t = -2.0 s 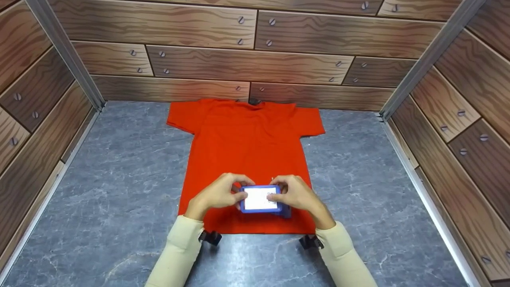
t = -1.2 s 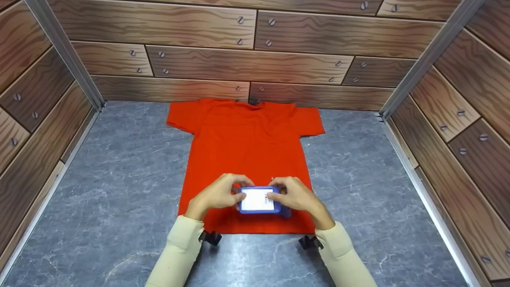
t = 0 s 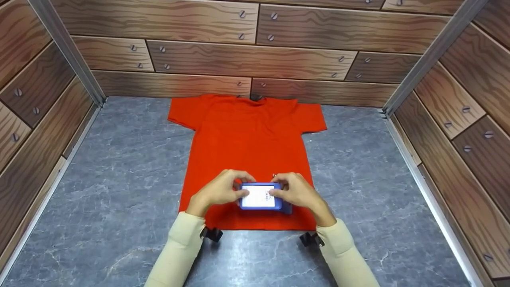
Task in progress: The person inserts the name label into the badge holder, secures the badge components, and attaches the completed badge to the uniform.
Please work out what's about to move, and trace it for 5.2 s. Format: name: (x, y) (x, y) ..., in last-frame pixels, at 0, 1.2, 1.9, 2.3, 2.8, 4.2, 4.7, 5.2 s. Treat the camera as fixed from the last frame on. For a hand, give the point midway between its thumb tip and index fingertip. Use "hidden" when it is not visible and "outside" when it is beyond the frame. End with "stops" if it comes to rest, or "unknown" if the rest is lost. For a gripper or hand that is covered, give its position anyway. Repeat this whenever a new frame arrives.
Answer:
blue badge holder frame: (260, 196) (246, 185) stops
white name label: (258, 196) (245, 186) stops
blue badge back cover: (286, 208) (286, 208) (286, 208) (286, 208) (274, 203) (274, 205) (278, 204) (286, 193)
left hand: (261, 192) (247, 183) stops
right hand: (276, 192) (281, 205) (283, 204) (283, 204) (283, 205) (285, 201) (289, 198) (296, 184)

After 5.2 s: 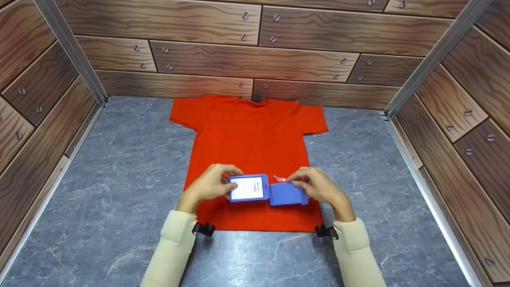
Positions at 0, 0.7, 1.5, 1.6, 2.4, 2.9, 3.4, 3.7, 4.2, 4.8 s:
blue badge back cover: (288, 194) (286, 182) (283, 186) (283, 185) (281, 187) stops
right hand: (297, 186) (298, 175) (294, 178) (294, 177) (292, 178) stops

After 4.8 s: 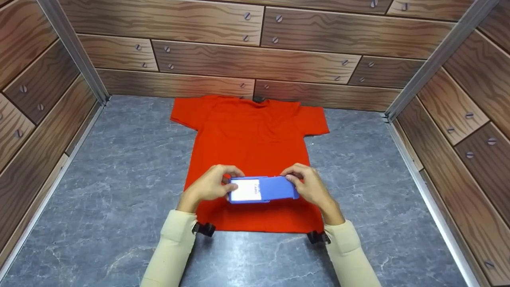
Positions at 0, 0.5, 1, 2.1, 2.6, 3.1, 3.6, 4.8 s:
blue badge back cover: (278, 188) (278, 189) (278, 188) (274, 189) (272, 191) (267, 192) (264, 188) (263, 191)
right hand: (290, 179) (289, 180) (290, 179) (287, 180) (285, 182) (280, 183) (282, 183) (284, 193)

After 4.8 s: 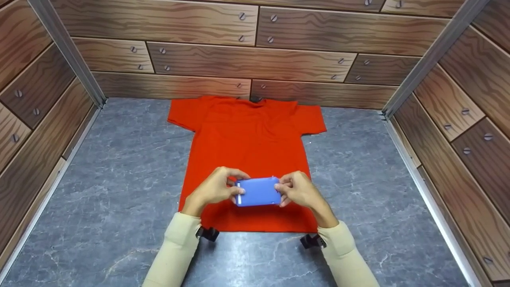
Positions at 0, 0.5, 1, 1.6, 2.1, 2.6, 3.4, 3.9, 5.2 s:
right hand: (282, 192) (279, 192) (280, 191) (281, 190) (281, 191) (280, 191) (279, 190) (281, 185) (293, 188)

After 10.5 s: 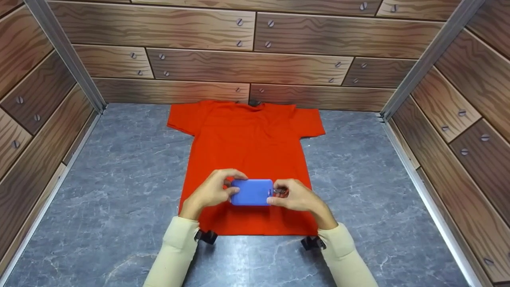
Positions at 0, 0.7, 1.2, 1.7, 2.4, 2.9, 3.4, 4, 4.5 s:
blue badge holder frame: (252, 192) (250, 193) (265, 194) (262, 198) (259, 203) (256, 208) (257, 210) (254, 209) (247, 210)
blue badge back cover: (252, 192) (251, 193) (265, 194) (262, 198) (259, 204) (256, 209) (257, 211) (254, 209) (247, 211)
badge clip with clear strap: (278, 191) (274, 192) (268, 192) (265, 193) (264, 196) (265, 197) stops
left hand: (252, 188) (251, 188) (253, 189) (260, 190) (269, 198) (270, 199) (271, 204) stops

